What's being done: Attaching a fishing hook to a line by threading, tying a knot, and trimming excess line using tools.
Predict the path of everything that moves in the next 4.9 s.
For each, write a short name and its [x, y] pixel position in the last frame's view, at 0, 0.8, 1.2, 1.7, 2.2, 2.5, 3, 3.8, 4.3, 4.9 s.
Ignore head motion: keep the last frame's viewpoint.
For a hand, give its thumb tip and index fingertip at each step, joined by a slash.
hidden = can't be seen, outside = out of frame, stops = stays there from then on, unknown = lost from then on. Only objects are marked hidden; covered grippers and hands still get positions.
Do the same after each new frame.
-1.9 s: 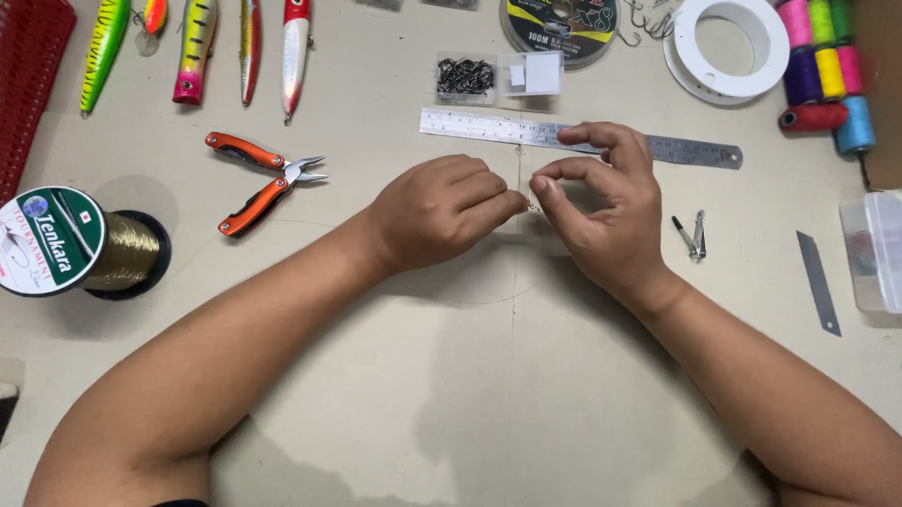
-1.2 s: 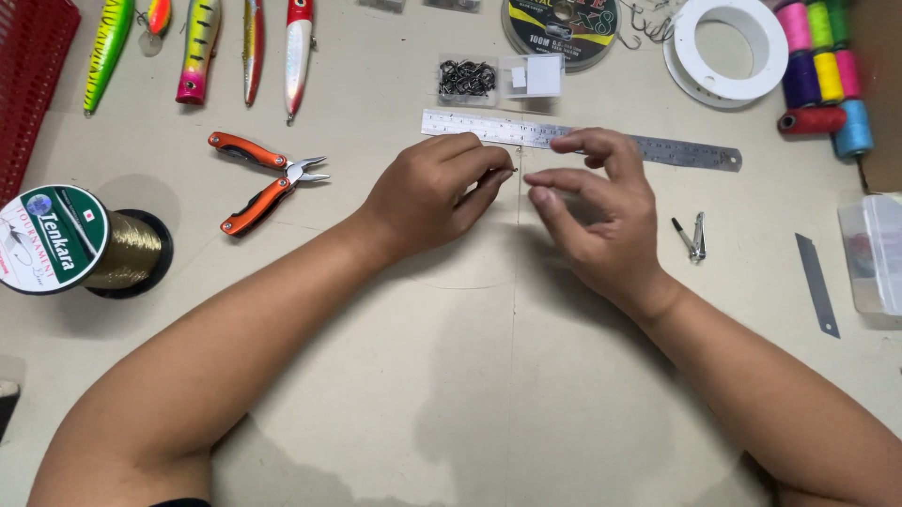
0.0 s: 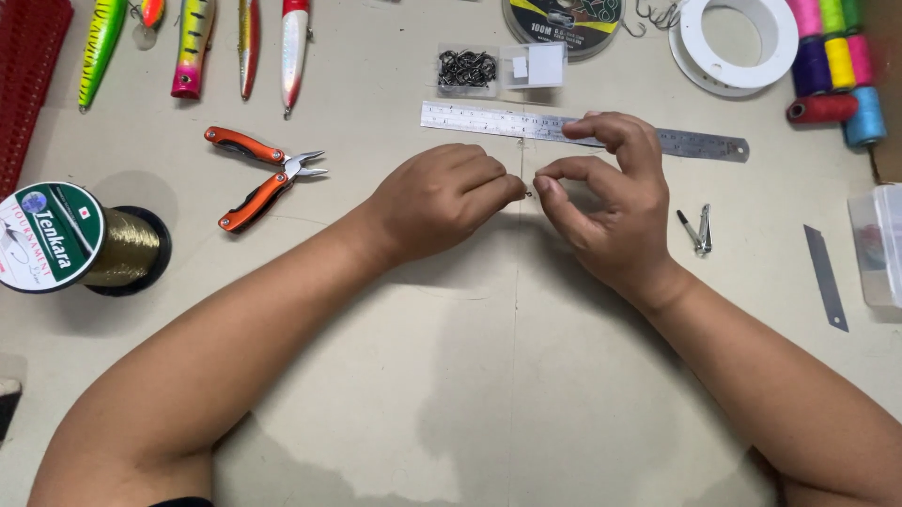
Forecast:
small metal fishing hook: [527, 194] [518, 172] [520, 170] [520, 179] [533, 204] [536, 207] [520, 173] [524, 170] [532, 194] [524, 173]
thin piece of fishing line: [472, 297] [475, 292] [473, 274] [474, 287] [476, 302] [485, 309] [479, 291] [478, 278] [475, 295] [484, 286]
left hand: [515, 186]/[511, 189] [504, 171]/[512, 168] [511, 175]/[520, 169] [503, 175]/[509, 175] [520, 203]/[519, 197] [524, 209]/[520, 202] [508, 172]/[514, 169] [506, 169]/[516, 166] [521, 191]/[519, 190] [509, 174]/[518, 167]
right hand: [542, 173]/[546, 176] [551, 164]/[553, 167] [519, 186]/[523, 173] [527, 192]/[534, 193] [551, 172]/[553, 177] [539, 177]/[542, 182] [555, 171]/[550, 172] [524, 186]/[528, 185] [545, 164]/[548, 167] [560, 158]/[554, 155]

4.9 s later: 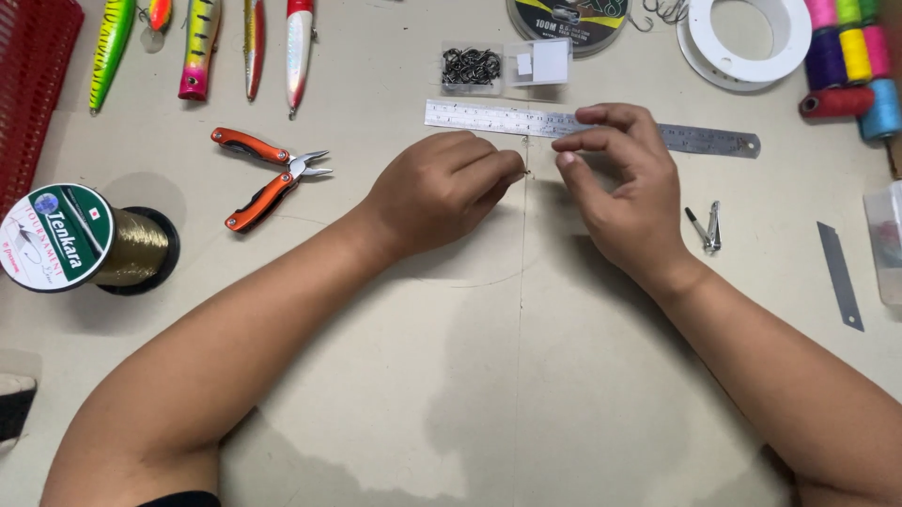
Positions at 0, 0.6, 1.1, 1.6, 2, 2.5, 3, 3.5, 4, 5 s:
small metal fishing hook: [526, 170] [528, 172] [526, 174] [541, 201] [539, 199] [530, 187] [534, 186] [533, 184] [528, 167] [534, 180]
thin piece of fishing line: [486, 284] [481, 275] [477, 280] [489, 296] [492, 311] [486, 296] [488, 296] [488, 297] [481, 278] [481, 289]
left hand: [511, 172]/[520, 165] [516, 173]/[526, 165] [509, 171]/[512, 169] [526, 202]/[524, 197] [529, 198]/[526, 196] [521, 179]/[520, 182] [522, 189]/[525, 186] [518, 185]/[524, 181] [511, 169]/[522, 165] [510, 168]/[512, 180]
right hand: [562, 155]/[557, 152] [526, 183]/[526, 171] [539, 186]/[543, 187] [557, 167]/[557, 172] [539, 187]/[541, 187] [538, 184]/[537, 186] [545, 185]/[545, 187] [544, 185]/[543, 187] [531, 184]/[528, 179] [548, 170]/[552, 173]

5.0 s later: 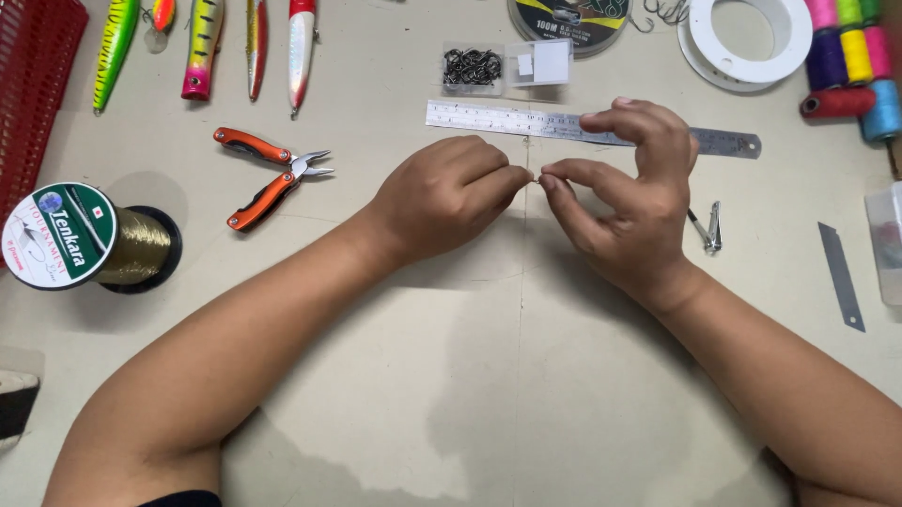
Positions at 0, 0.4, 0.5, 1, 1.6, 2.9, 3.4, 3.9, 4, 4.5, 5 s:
small metal fishing hook: [536, 179] [541, 193] [543, 194] [526, 164] [535, 168] [538, 190] [527, 163] [535, 169] [534, 170] [531, 170] [540, 178]
left hand: [512, 167]/[514, 179] [524, 180]/[521, 186] [526, 183]/[527, 186] [508, 163]/[521, 161] [514, 172]/[527, 168] [520, 183]/[520, 188] [508, 163]/[520, 163] [516, 175]/[525, 172] [515, 173]/[524, 170] [512, 175]/[518, 171] [523, 182]/[535, 179]
right hand: [549, 169]/[554, 172] [547, 167]/[549, 170] [545, 174]/[547, 174] [566, 167]/[547, 162] [530, 180]/[527, 175] [537, 181]/[538, 185] [548, 170]/[544, 167] [529, 181]/[534, 175] [529, 182]/[533, 178] [536, 181]/[541, 182] [549, 167]/[544, 163]

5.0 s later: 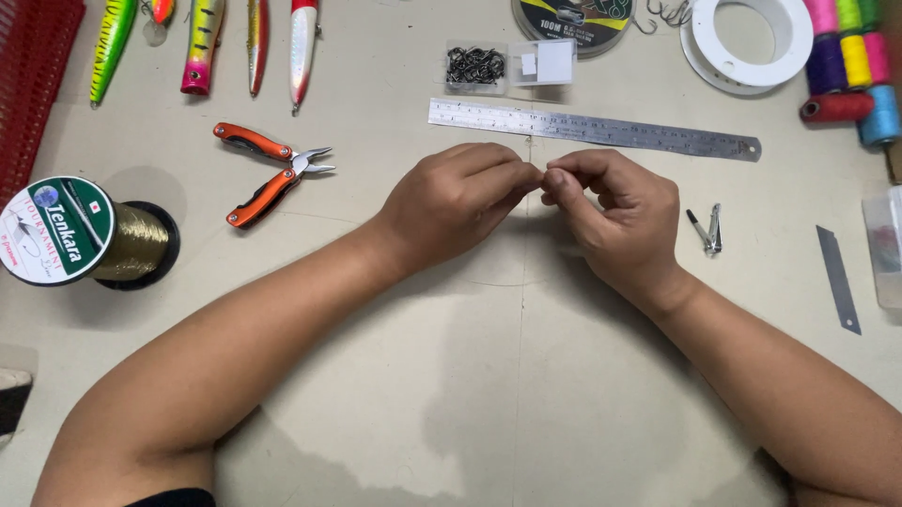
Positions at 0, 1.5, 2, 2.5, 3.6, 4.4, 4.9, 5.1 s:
thin piece of fishing line: [500, 284] [487, 257] [489, 263] [485, 267] stops
left hand: [527, 182]/[539, 179] [522, 177]/[532, 174] [533, 177]/[541, 170] [517, 166]/[542, 152] [535, 169]/[534, 170] stops
right hand: [554, 166]/[548, 163] [539, 171]/[538, 165] [554, 169]/[554, 168] [552, 175]/[554, 177] [544, 180]/[541, 180] stops

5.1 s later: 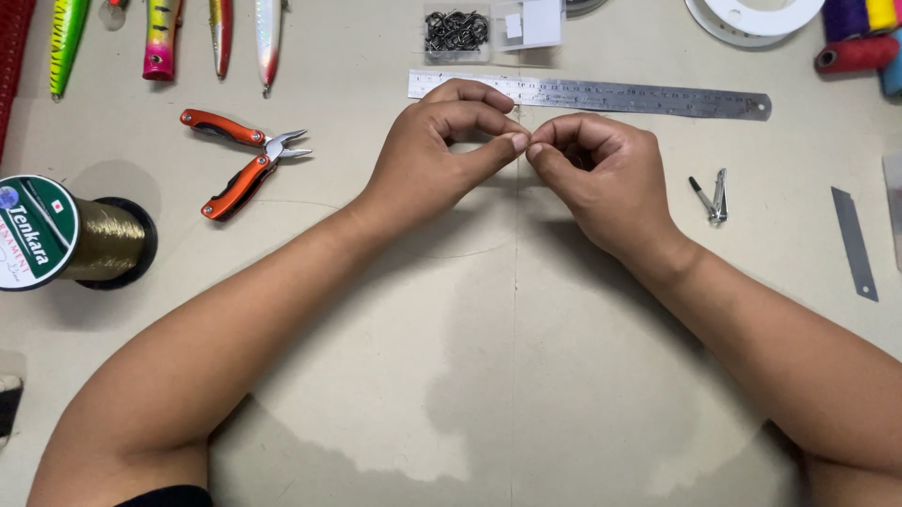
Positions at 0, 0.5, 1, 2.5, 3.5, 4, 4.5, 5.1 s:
small metal fishing hook: [528, 144] [526, 146] [525, 146] [544, 124] [538, 146] [529, 141] [531, 118] [517, 141]
thin piece of fishing line: [472, 253] [472, 251] [472, 243] [484, 237] [492, 251] [493, 248] [489, 275] [471, 276]
left hand: [524, 139]/[518, 139] [520, 154]/[526, 139] [519, 162]/[543, 127] [487, 124]/[524, 88] [547, 162]/[550, 169] [546, 157]/[543, 164] [524, 146]/[521, 104] [507, 139]/[509, 131]
right hand: [532, 145]/[533, 153] [537, 145]/[536, 151] [543, 140]/[542, 145] [568, 124]/[564, 123] [555, 144]/[546, 140] [556, 143]/[549, 139] [557, 129]/[553, 121] [534, 140]/[531, 135]

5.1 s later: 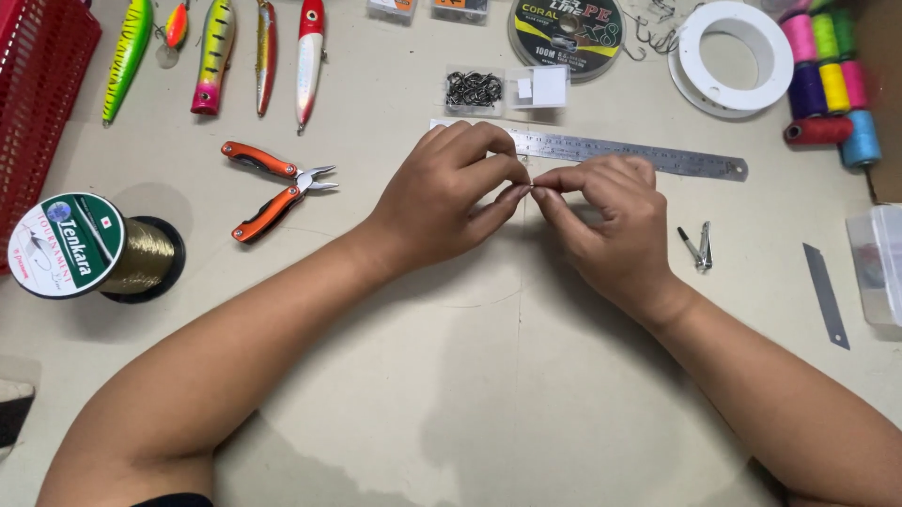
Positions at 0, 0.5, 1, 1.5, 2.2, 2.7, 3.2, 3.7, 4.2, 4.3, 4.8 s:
small metal fishing hook: [528, 186] [523, 190] [522, 195] [521, 195] [522, 193] [512, 204] [508, 194] [513, 180] [535, 161] [535, 167] [538, 168]
thin piece of fishing line: [482, 304] [475, 312] [472, 318] [474, 317] [467, 315] [478, 322] [500, 300] [487, 300] stops
orange-handled pliers: [286, 184] [286, 184] [286, 184] [286, 184] [286, 184] [286, 184] [286, 184] [322, 187] [468, 171] [469, 180] [476, 186]
left hand: [520, 184]/[523, 177] [510, 181]/[509, 185] [510, 189]/[509, 198] [507, 189]/[509, 197] [513, 192]/[510, 195] [504, 189]/[494, 183] [348, 199]/[351, 135] [325, 210]/[327, 169] [473, 188]/[479, 151] [474, 196]/[479, 159] [481, 205]/[483, 161]
right hand: [543, 186]/[541, 181] [536, 193]/[531, 201] [539, 198]/[546, 223] [541, 198]/[548, 225] [525, 199]/[521, 183] [530, 199]/[522, 195] [528, 203]/[520, 195] [529, 195]/[521, 188] [548, 183]/[541, 176] stops

